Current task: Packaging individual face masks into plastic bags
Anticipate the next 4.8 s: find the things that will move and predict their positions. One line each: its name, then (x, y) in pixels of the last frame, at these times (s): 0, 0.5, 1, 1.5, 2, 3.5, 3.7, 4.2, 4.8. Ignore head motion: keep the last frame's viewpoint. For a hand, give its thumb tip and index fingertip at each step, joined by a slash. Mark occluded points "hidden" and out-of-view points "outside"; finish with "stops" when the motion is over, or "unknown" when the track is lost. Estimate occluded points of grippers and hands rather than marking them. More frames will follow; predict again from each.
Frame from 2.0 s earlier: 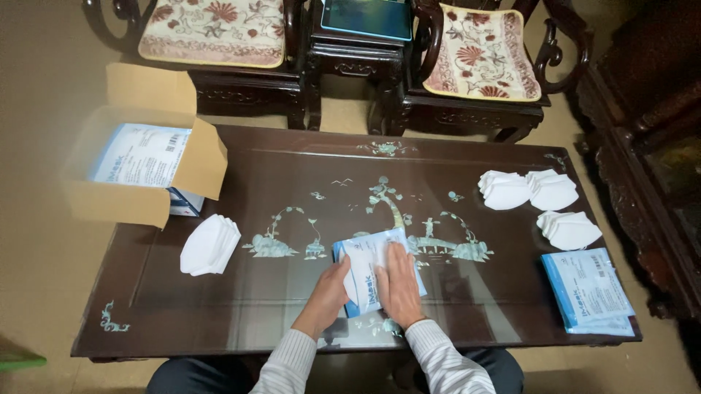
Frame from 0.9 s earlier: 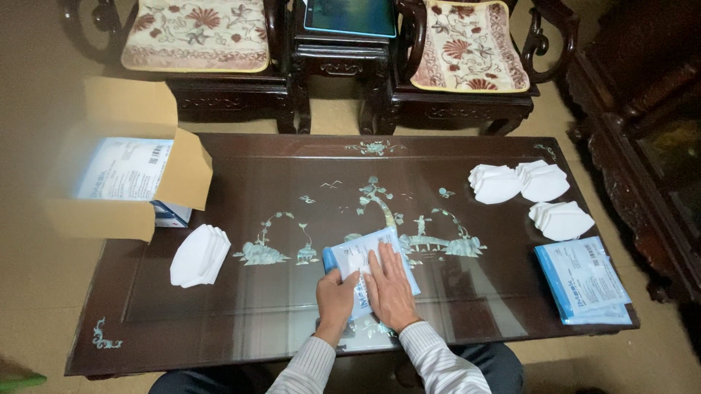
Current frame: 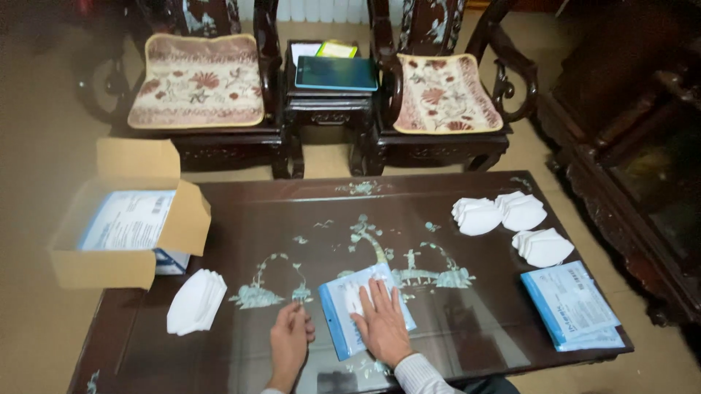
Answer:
blue and white plastic mask bag: (367, 310) (449, 288) (445, 287) (443, 287) (441, 290) (440, 292) (440, 292) (442, 290) (417, 290)
white folded face mask: (192, 304) (192, 304) (192, 301) (190, 297) (324, 304) (327, 322) (325, 312) (329, 313) (338, 316)
left hand: (301, 311)/(301, 306) (313, 312)/(315, 305) (198, 308)/(168, 303) (187, 313)/(189, 303) (315, 308)/(318, 300) (305, 301)/(319, 298) (317, 300)/(322, 303) (326, 309)/(329, 304) (334, 312)/(339, 306)
right hand: (352, 315)/(362, 287) (436, 291)/(445, 270) (434, 288)/(443, 269) (433, 291)/(441, 271) (435, 292)/(455, 272) (342, 312)/(343, 304) (344, 306)/(347, 300) (409, 290)/(429, 278) (404, 302)/(408, 294)

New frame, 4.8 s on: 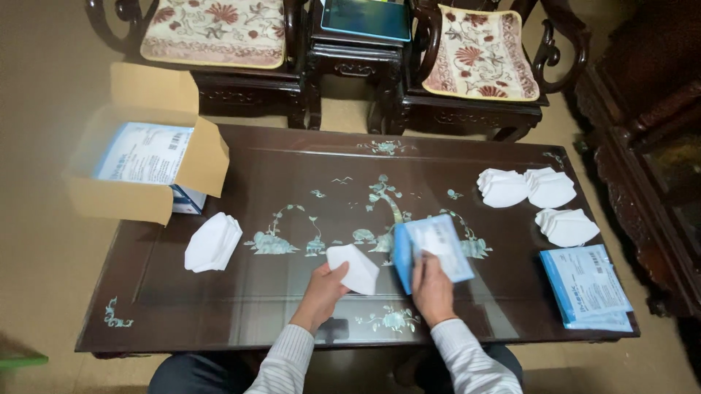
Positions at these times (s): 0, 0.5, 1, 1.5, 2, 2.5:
blue and white plastic mask bag: (432, 253) (374, 267) stops
left hand: (348, 264)/(353, 260) (343, 269)/(343, 274) (364, 263)/(365, 258) (367, 262)/(364, 257) (362, 262)/(364, 264) (364, 259)/(361, 270)
right hand: (417, 264)/(421, 256) (352, 283)/(357, 280) (378, 266)/(385, 241) (380, 267)/(386, 242) (376, 269)/(381, 243) (371, 271)/(374, 245)

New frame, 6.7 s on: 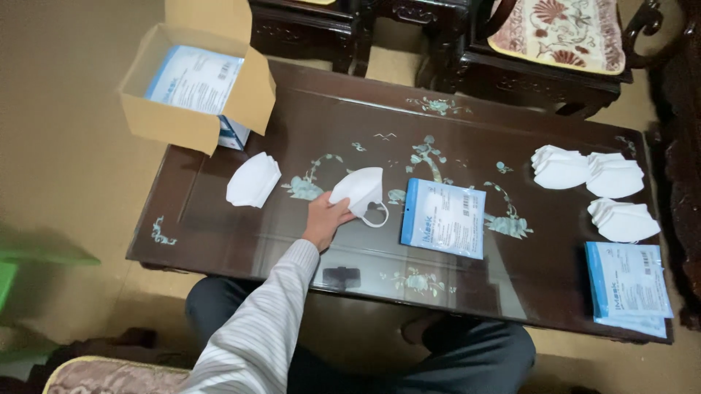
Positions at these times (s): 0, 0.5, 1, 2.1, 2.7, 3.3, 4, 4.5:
blue and white plastic mask bag: (444, 219) (444, 219) (449, 215) (453, 216) (453, 218) (418, 216) (400, 226) (406, 223)
white folded face mask: (358, 190) (360, 192) (359, 195) (364, 222) (360, 216) (381, 231) hidden hidden
left hand: (349, 196)/(345, 196) (347, 196)/(349, 195) (342, 198)/(347, 197) (354, 210)/(360, 207) (362, 206)/(360, 205) (383, 223)/(382, 225) (399, 217)/(388, 217) (398, 219)/(389, 219)

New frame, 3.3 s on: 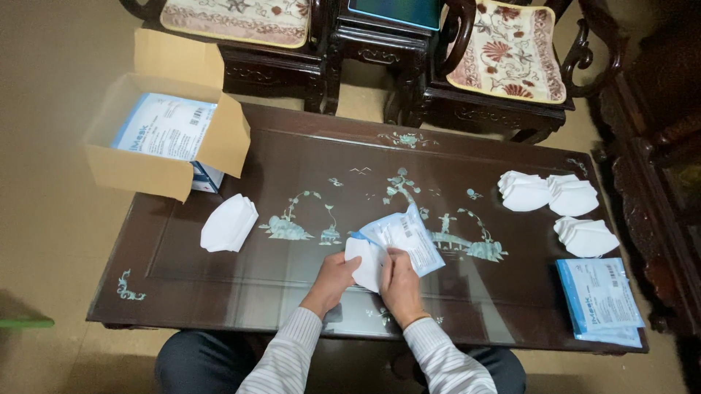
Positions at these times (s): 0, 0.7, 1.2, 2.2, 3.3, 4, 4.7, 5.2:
blue and white plastic mask bag: (400, 245) (383, 258) (389, 253) (436, 246) (463, 247) stops
white folded face mask: (226, 224) (226, 224) (226, 224) (226, 224) (228, 220) (363, 236) (357, 232) (357, 237)
left hand: (366, 256)/(366, 257) (382, 249)/(370, 249) (381, 250)/(371, 250) (336, 251)/(333, 243) (227, 229)/(210, 226) (349, 242)/(352, 238) (354, 247)/(358, 246) (357, 254)/(355, 247)
right hand: (387, 258)/(388, 261) (384, 255)/(391, 232) (383, 257)/(388, 233) (421, 247)/(437, 227) (454, 246)/(466, 229) (452, 250)/(477, 232) (362, 245)/(360, 252) (364, 250)/(361, 248)

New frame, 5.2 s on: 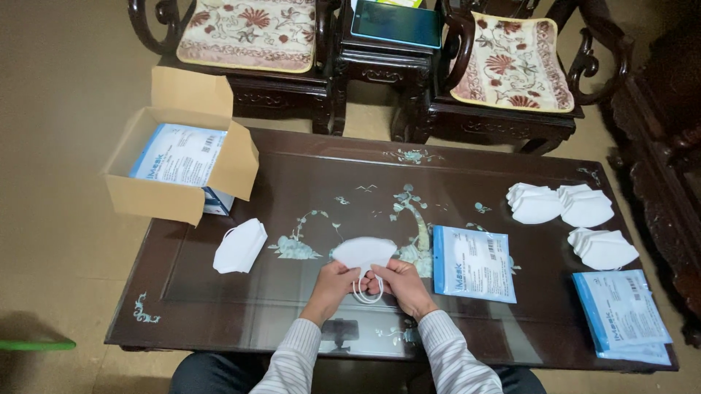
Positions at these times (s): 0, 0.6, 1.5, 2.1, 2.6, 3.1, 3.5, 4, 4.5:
blue and white plastic mask bag: (473, 264) (473, 264) (439, 260) (383, 268) (389, 268) (390, 269) (390, 269) (427, 265) (480, 266)
white folded face mask: (364, 254) (358, 263) (378, 274) (355, 269) hidden hidden hidden hidden hidden
left hand: (364, 271)/(362, 264) (355, 260)/(356, 258) (370, 270)/(376, 267) (345, 253)/(348, 259) (390, 266)/(380, 265) (384, 264)/(377, 262) (373, 264)/(370, 270) (335, 263)/(335, 256) (332, 256)/(334, 253)
right hand: (371, 267)/(368, 265) (380, 260)/(383, 255) (429, 271)/(432, 264) (384, 271)/(393, 254) (387, 274)/(393, 247) (383, 275)/(389, 249) (382, 276)/(385, 250) (416, 269)/(426, 246) (469, 269)/(477, 248)

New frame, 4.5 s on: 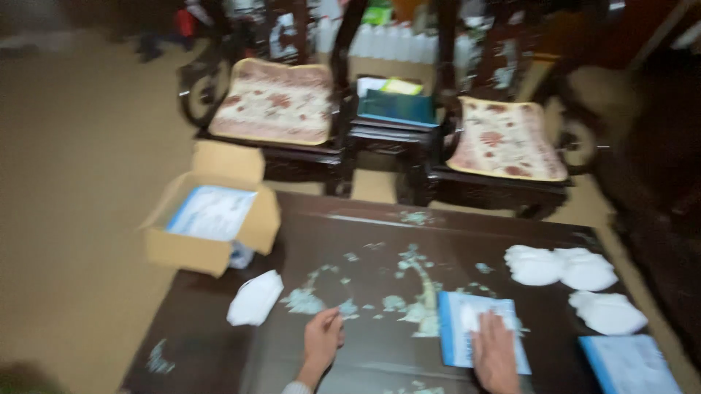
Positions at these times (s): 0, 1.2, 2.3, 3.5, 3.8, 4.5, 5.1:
blue and white plastic mask bag: (483, 332) (479, 333) (477, 333) (477, 333) (476, 332) (441, 328) (390, 333)
white folded face mask: (254, 299) (297, 293) (365, 310) (363, 324) (366, 326) (389, 339) (362, 333)
left hand: (337, 316)/(339, 313) (279, 307)/(277, 305) (364, 323)/(364, 326) (363, 316)/(359, 316) (365, 319)/(363, 317) (385, 333)/(389, 331) (348, 311)/(367, 319)
right hand: (472, 334)/(479, 312) (467, 332)/(479, 313) (372, 321)/(372, 324) (391, 320)/(395, 315) (446, 327)/(461, 316) (429, 336)/(433, 334) (394, 329)/(401, 309)

